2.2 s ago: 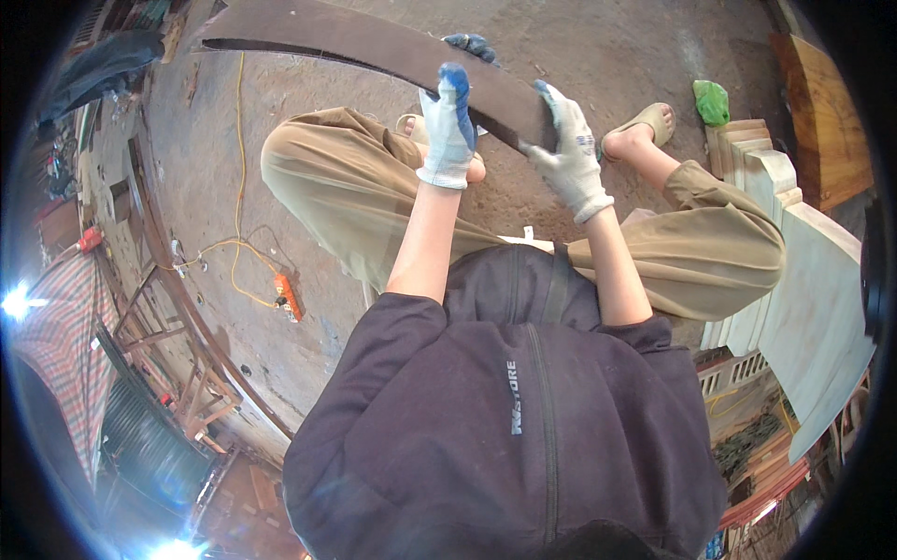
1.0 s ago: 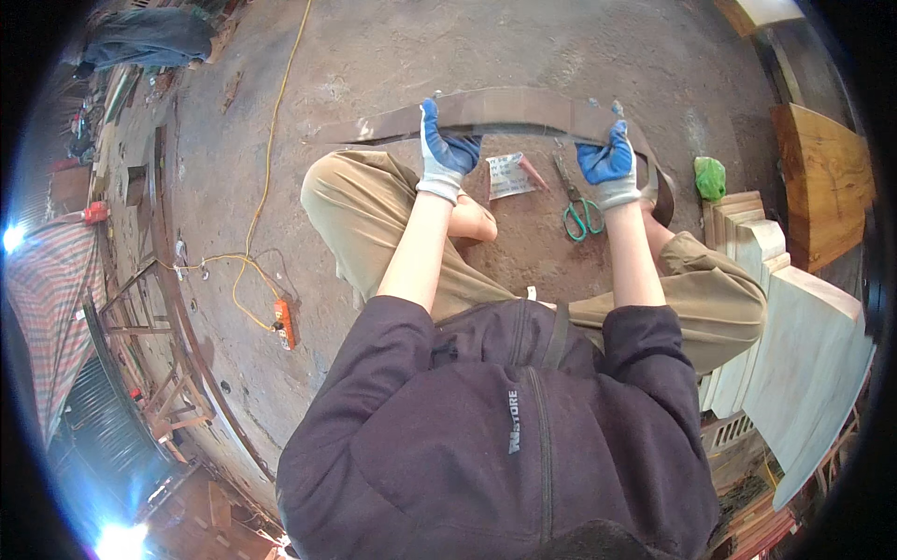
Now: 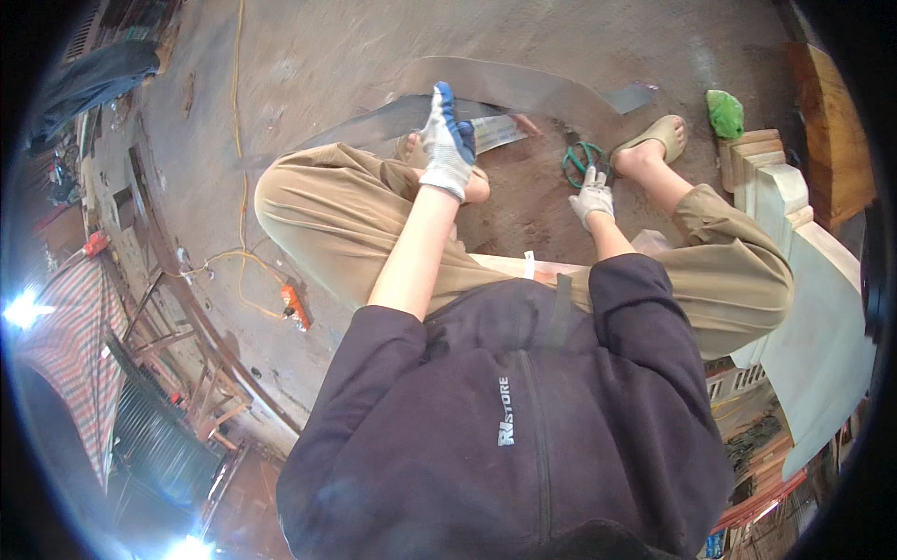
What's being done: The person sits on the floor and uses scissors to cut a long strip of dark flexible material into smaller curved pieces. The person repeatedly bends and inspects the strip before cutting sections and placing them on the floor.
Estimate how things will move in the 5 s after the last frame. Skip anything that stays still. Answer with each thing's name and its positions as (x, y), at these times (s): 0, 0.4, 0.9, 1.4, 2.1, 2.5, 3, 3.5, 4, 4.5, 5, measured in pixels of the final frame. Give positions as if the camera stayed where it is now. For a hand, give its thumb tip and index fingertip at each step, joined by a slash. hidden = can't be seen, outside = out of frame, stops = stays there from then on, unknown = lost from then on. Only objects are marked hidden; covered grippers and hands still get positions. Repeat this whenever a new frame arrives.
long dark sandpaper strip: (484, 101) (484, 108) (468, 100) (466, 93) (472, 99) (442, 107) (450, 72) (462, 83) (466, 90) (468, 93) (473, 95)
green-handled scissors: (577, 154) (574, 153) (569, 165) (546, 177) (517, 207) (564, 165) (585, 247) (557, 212) (523, 227) (503, 230) (496, 222)
left hand: (442, 80)/(442, 93) (450, 90)/(454, 97) (449, 106)/(458, 102) (435, 92)/(443, 103) (436, 94)/(447, 87) (465, 105)/(472, 95) (488, 95)/(491, 60) (485, 107)/(496, 96) (494, 112)/(504, 98) (497, 116)/(504, 103) (497, 115)/(507, 108)
right hand: (576, 193)/(594, 168) (579, 171)/(587, 155) (577, 158)/(583, 143) (541, 170)/(560, 166) (535, 207)/(538, 194) (584, 155)/(567, 162) (600, 222)/(594, 193) (602, 199)/(572, 192) (592, 202)/(563, 198) (576, 208)/(558, 204) (565, 205)/(555, 201)

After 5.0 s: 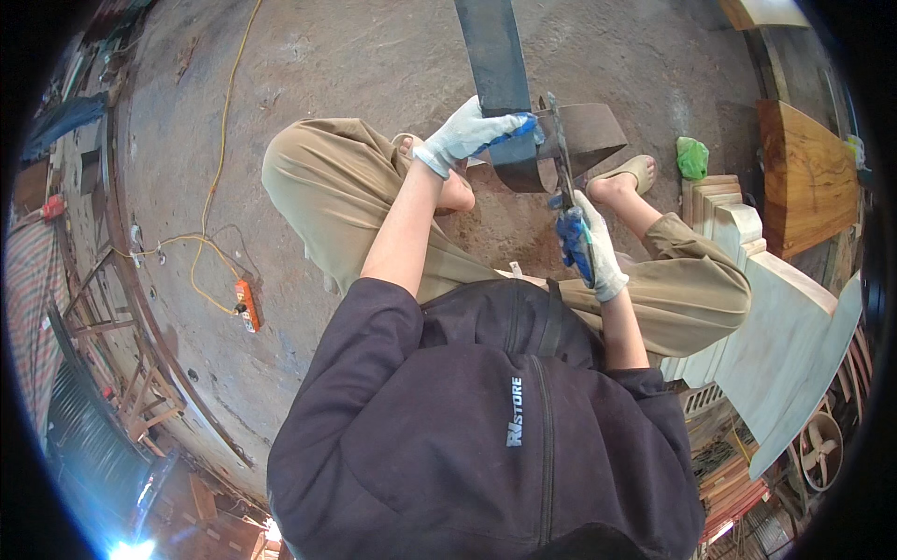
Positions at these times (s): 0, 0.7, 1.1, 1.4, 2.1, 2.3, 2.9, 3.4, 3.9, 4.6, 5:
long dark sandpaper strip: (505, 98) (510, 98) (468, 69) (446, 78) (463, 76) (444, 78) (456, 84) (415, 54) (415, 57) (545, 107) (593, 116)
green-handled scissors: (565, 175) (562, 168) (597, 174) (579, 199) (549, 168) (552, 171) (527, 189) (546, 210) (542, 215) (545, 239) (545, 239)
slightly curved dark sandpaper piece: hidden hidden hidden (443, 46) (449, 50) (529, 36) stops
left hand: (524, 118)/(529, 116) (530, 128)/(531, 124) (504, 84)/(515, 93) (408, 54)/(431, 52) (415, 62)/(433, 56) (424, 69)/(420, 55) (439, 74)/(442, 64) (343, 62)/(347, 47) (311, 76)/(351, 51) (384, 70)/(401, 57) (342, 76)/(363, 60)
right hand: (565, 208)/(553, 206) (568, 189)/(550, 203) (604, 194)/(572, 196) (581, 220)/(548, 217) (542, 185)/(516, 190) (545, 190)/(523, 194) (500, 214)/(512, 200) (523, 226)/(546, 228) (524, 222)/(542, 218) (700, 158)/(699, 156) (756, 191)/(754, 189)

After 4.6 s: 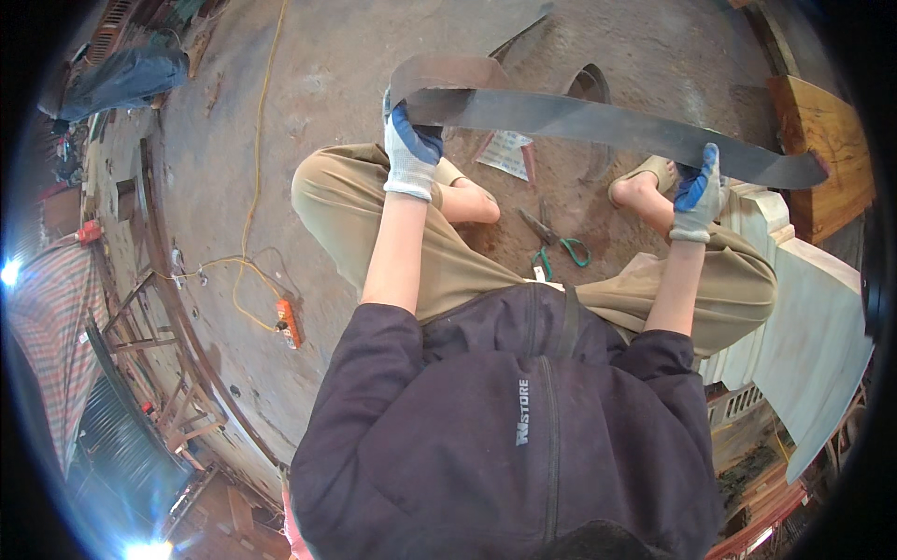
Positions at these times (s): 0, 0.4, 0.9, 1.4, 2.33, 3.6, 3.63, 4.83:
long dark sandpaper strip: (547, 115) (593, 117) (515, 143) (564, 141) (536, 106) (557, 145) (560, 143) (524, 125)
left hand: (394, 96)/(408, 82) (358, 104)/(376, 88) (437, 95)/(470, 85) (433, 103)/(453, 87) (446, 102)/(476, 86) (541, 170)/(518, 126) (543, 166)/(523, 126) (499, 125)/(509, 120)
right hand: (710, 146)/(708, 144) (771, 172)/(770, 171) (586, 119)/(606, 80) (489, 165)/(503, 118) (602, 166)/(591, 169) (561, 186)/(579, 163) (566, 181)/(582, 161) (551, 255)/(581, 229)

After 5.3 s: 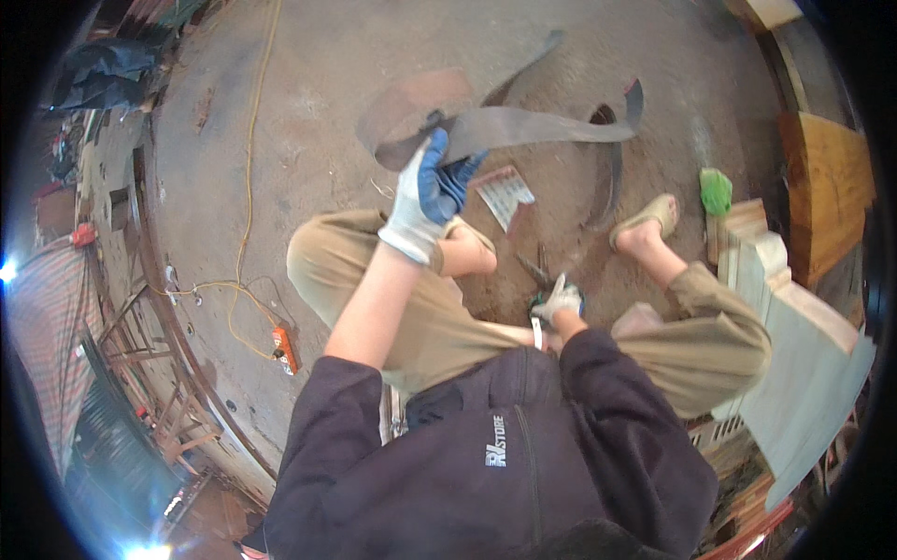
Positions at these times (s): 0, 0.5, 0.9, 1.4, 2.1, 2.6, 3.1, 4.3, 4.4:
long dark sandpaper strip: (476, 129) (475, 114) (470, 119) (366, 122) (457, 138) (469, 107) (469, 121) (423, 121) (464, 113)
green-handled scissors: (547, 287) (552, 286) (547, 261) (553, 251) (559, 247) (534, 241) (533, 247) (549, 264) (543, 247)
left hand: (437, 135)/(445, 120) (443, 123)/(456, 113) (446, 128)/(459, 118) (402, 128)/(398, 115) (407, 127)/(439, 117) (419, 122)/(424, 110) (430, 126)/(435, 113) (421, 127)/(422, 115) (421, 125)/(424, 113)
right hand: (536, 312)/(567, 274) (555, 306)/(567, 278) (554, 274)/(563, 264) (547, 271)/(563, 266) (551, 252)/(565, 261) (534, 249)/(534, 241) (536, 248)/(535, 258) (539, 254)/(532, 272) (544, 253)/(536, 266)

